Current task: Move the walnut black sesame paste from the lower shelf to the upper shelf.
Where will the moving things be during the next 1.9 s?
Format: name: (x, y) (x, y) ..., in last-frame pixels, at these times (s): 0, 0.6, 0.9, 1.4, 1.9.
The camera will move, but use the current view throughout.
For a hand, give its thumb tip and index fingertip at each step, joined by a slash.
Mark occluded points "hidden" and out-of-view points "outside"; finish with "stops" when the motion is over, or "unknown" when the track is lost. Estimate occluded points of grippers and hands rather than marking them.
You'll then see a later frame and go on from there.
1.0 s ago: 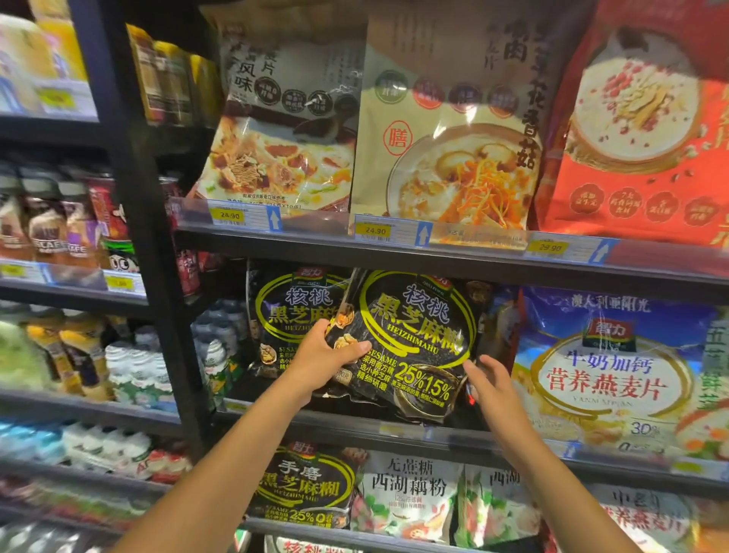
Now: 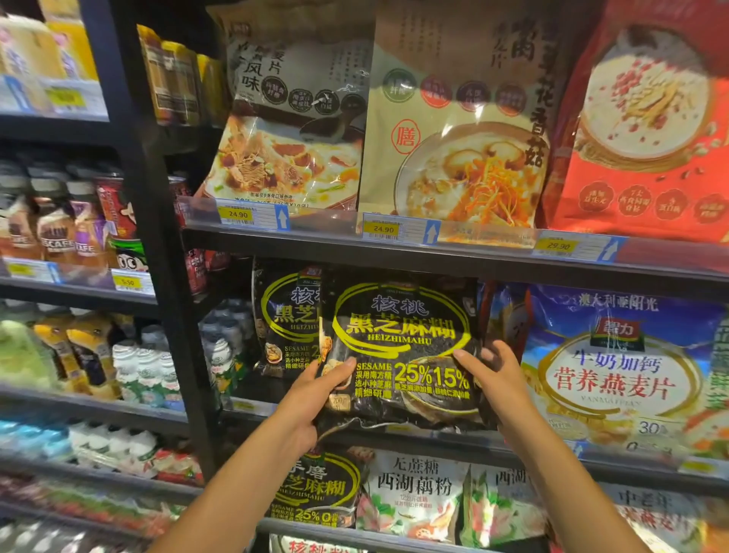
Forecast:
black bag of walnut black sesame paste: (401, 348) (326, 370) (305, 326) (301, 335) (300, 333)
left hand: (353, 357)/(323, 353) (275, 388)/(265, 384) (254, 345)/(245, 331) (248, 373)/(235, 332) (265, 375)/(224, 342)
right hand: (453, 349)/(472, 340) (358, 394)/(373, 358) (331, 348)/(343, 342) (314, 367)/(335, 371) (323, 375)/(357, 357)

